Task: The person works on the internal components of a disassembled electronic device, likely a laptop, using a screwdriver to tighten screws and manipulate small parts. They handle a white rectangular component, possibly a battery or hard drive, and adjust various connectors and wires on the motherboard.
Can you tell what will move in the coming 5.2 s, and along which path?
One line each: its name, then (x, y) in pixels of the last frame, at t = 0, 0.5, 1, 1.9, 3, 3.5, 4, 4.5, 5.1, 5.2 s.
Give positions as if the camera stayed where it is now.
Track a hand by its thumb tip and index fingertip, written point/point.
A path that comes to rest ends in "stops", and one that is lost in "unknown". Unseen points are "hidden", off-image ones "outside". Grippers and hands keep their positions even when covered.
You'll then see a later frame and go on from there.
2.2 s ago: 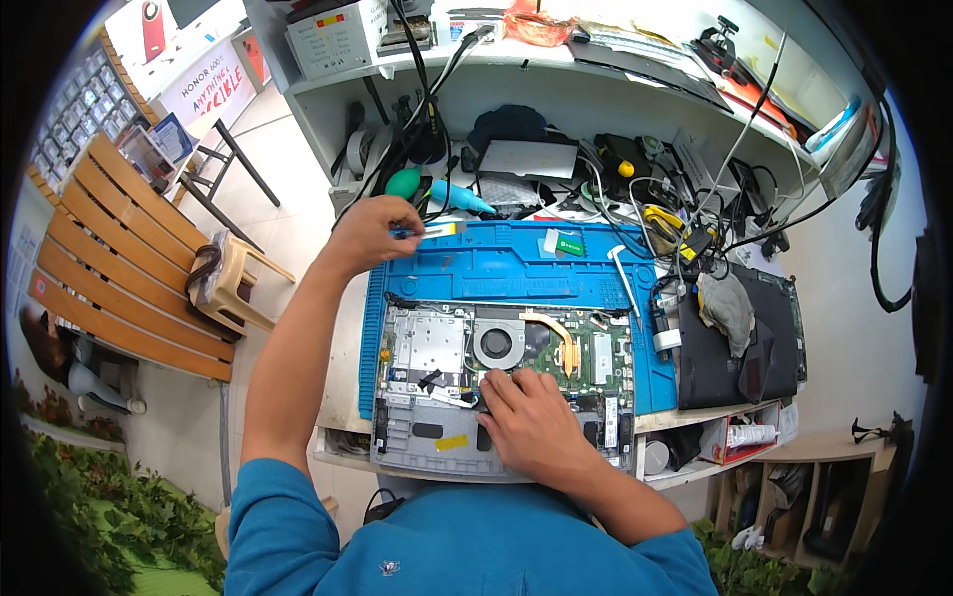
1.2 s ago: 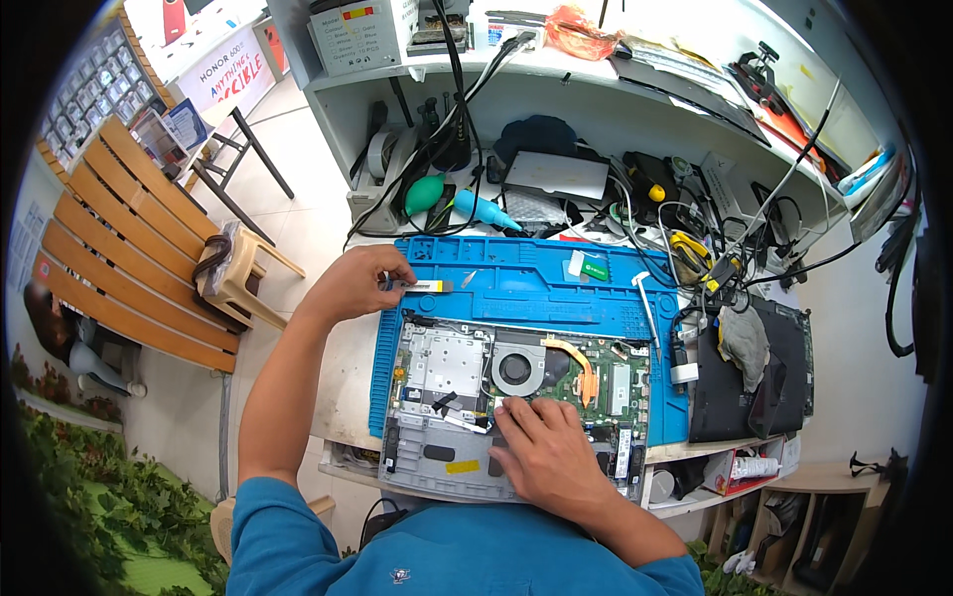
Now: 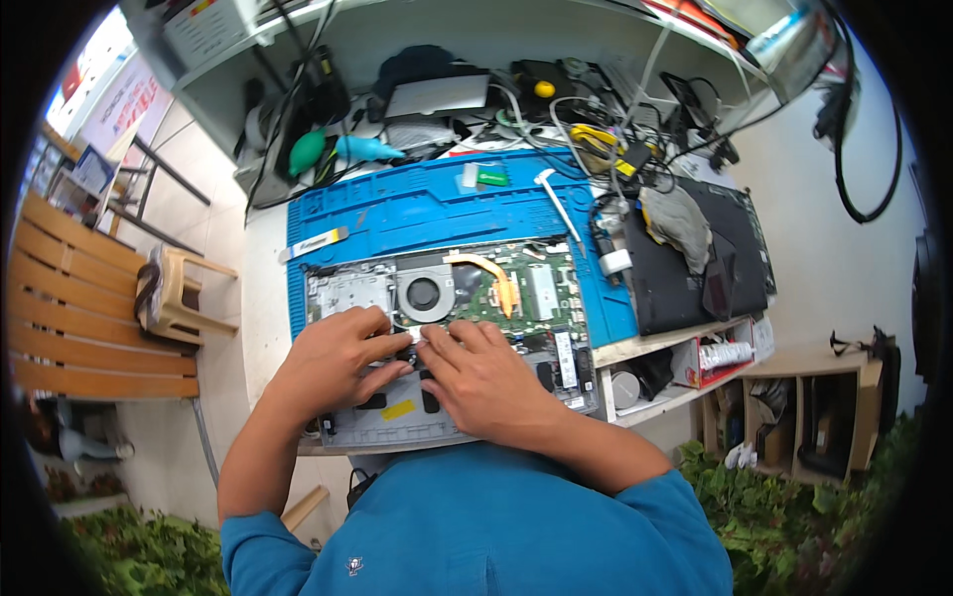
white rectangular tray with black rim: (438, 95) (438, 95) (444, 92) (505, 254) (498, 288) (537, 166) (525, 179) stops
tiny screw: hidden hidden hidden hidden hidden (355, 220) (332, 240) (427, 392) (425, 371) (426, 372)
left hand: (399, 371)/(405, 343) (398, 344)/(398, 315) (414, 113)/(422, 108) (445, 306)/(482, 288) (447, 313)/(428, 309) (344, 213)/(353, 227) (322, 233)/(332, 250) (411, 387)/(422, 395) (411, 366)/(424, 376) (410, 367)/(425, 378)
right hand: (432, 388)/(425, 345) (525, 386)/(523, 351) (584, 394)/(591, 367) (546, 289)/(536, 260) (534, 317)/(534, 280) (560, 183)/(573, 159) (583, 165)/(603, 148) (439, 413)/(430, 386) (437, 385)/(425, 369) (438, 385)/(426, 370)

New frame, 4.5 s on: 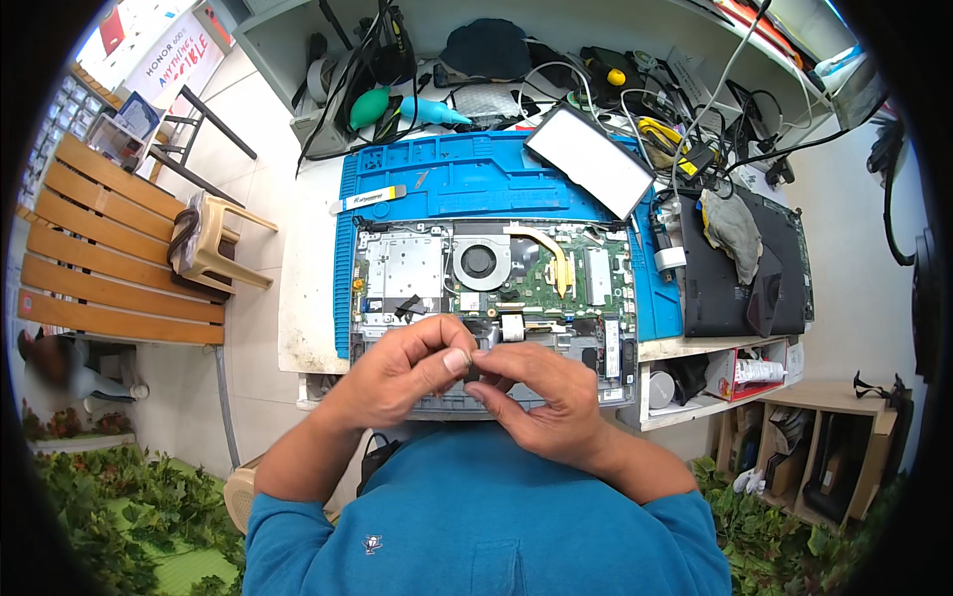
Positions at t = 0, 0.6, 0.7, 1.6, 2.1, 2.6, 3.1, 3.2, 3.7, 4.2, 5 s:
tiny screw: (472, 359) (471, 338) (472, 338) (476, 393) (481, 379) (563, 366) (577, 369) (576, 366) (602, 367) (606, 361) (556, 334)
left hand: (456, 351)/(465, 362) (457, 330)/(469, 343) (457, 331)/(469, 345) (468, 395)/(470, 391) (465, 385)/(475, 371) (355, 119)/(355, 112) (371, 122)/(366, 117) (370, 141)/(367, 135) (386, 115)/(384, 114) (389, 64)/(370, 38) (399, 65)/(397, 52)
right hand: (480, 382)/(477, 352) (481, 353)/(472, 336) (483, 353)/(473, 336) (487, 401)/(478, 388) (491, 384)/(487, 369) (570, 378)/(572, 366) (580, 378)/(586, 367) (580, 376)/(583, 363) (606, 374)/(609, 370) (607, 367)/(617, 362) (558, 344)/(561, 333)

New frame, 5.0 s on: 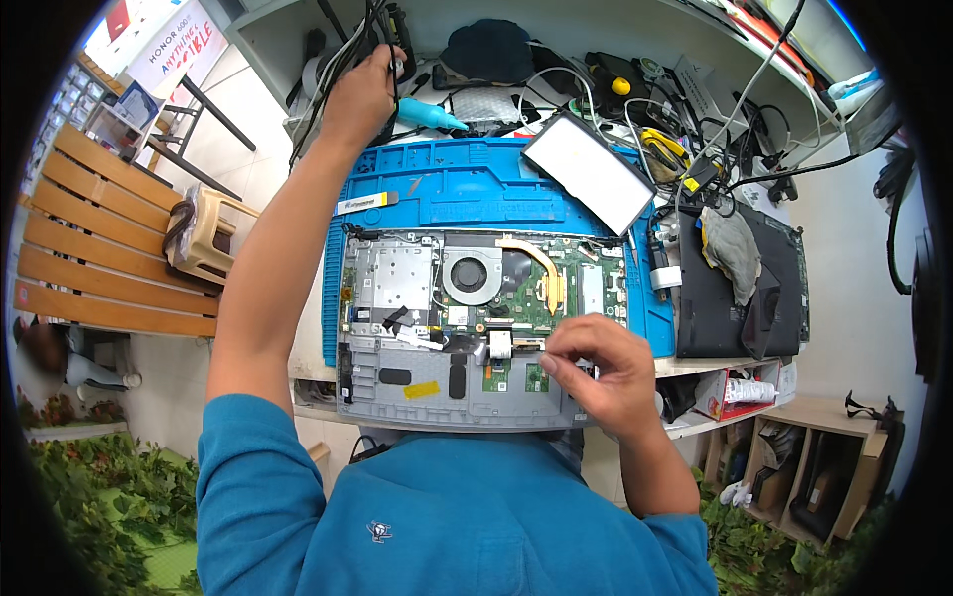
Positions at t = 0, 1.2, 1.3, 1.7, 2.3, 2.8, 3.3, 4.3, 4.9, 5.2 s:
black and green screwdriver: hidden (368, 227) (371, 226) (368, 233) (386, 245) (358, 249) (373, 243) (405, 267) (403, 269) (413, 276)
tiny screw: (543, 353) (467, 297) (469, 296) (472, 295) (457, 292) (468, 284) (459, 292) (442, 310) hidden hidden
left hand: (394, 66)/(393, 52) (424, 258)/(337, 147) (426, 260)/(341, 149) (429, 257)/(328, 152) (436, 271)/(366, 182) (413, 268)/(310, 174) (425, 275)/(337, 174) (436, 293)/(399, 222) (434, 292)/(394, 221) (439, 296)/(405, 226)
right hand: (544, 364)/(548, 353) (472, 307)/(470, 301) (473, 307)/(472, 301) (477, 306)/(479, 298) (460, 304)/(464, 299) (479, 281)/(466, 295) (470, 294)/(459, 300) (460, 314)/(453, 300) (481, 331)/(460, 319) (487, 335)/(462, 319)

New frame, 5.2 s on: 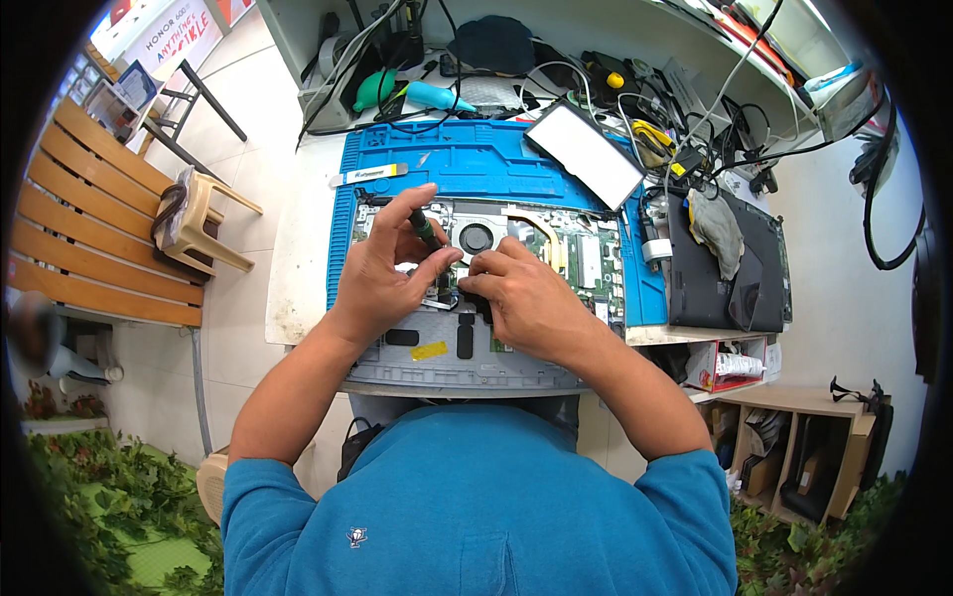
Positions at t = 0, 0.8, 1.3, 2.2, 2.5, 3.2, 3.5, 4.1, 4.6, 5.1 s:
black and green screwdriver: (427, 235) (436, 240) (438, 240) (452, 249) (454, 252) (445, 259) (444, 255) (450, 258) (448, 258) (452, 251)
left hand: (448, 259)/(425, 185) (455, 263)/(439, 194) (456, 266)/(445, 200) (458, 272)/(473, 236) (454, 261)/(459, 245) (441, 256)/(457, 240) (443, 257)/(465, 241) (449, 258)/(465, 242) (447, 260)/(462, 240) (445, 263)/(473, 248)

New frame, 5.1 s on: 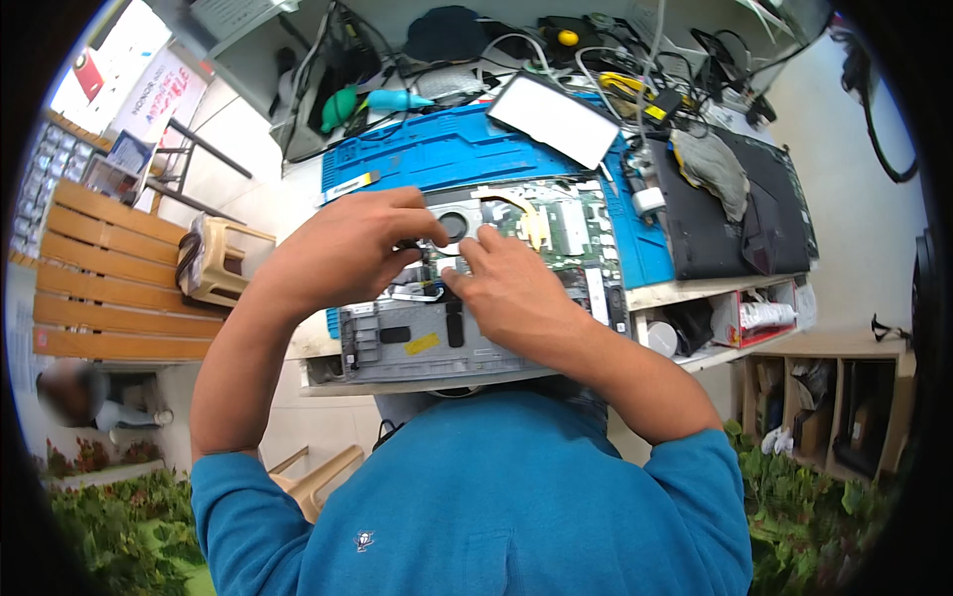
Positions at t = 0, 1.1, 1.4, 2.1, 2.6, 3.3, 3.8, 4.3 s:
black and green screwdriver: (414, 246) (380, 235) (366, 233) (373, 235) (388, 245) (392, 243) stops
left hand: (410, 259)/(432, 239) (402, 251)/(398, 170) (390, 239)/(368, 161) (401, 242)/(376, 168) (402, 260)/(409, 192) (410, 261)/(418, 187) (419, 258)/(426, 195) (417, 262)/(420, 193)
right hand: (468, 295)/(451, 273) (462, 387)/(442, 360) (445, 346)/(447, 305) (425, 338)/(445, 279) (428, 333)/(443, 279) (433, 284)/(440, 277) stops

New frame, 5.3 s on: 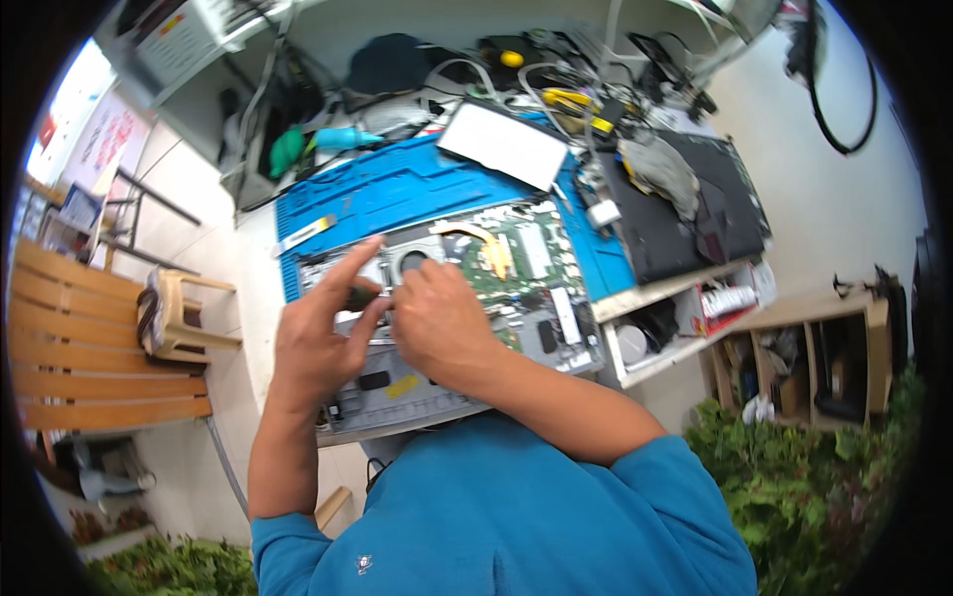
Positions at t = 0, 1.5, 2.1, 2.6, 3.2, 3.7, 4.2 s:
black and green screwdriver: (362, 299) (300, 299) (293, 311) (288, 320) (291, 322) (290, 324) (298, 324)
left hand: (379, 307)/(376, 235) (323, 298)/(277, 246) (318, 307)/(270, 260) (312, 315)/(264, 271) (316, 319)/(267, 275) stops

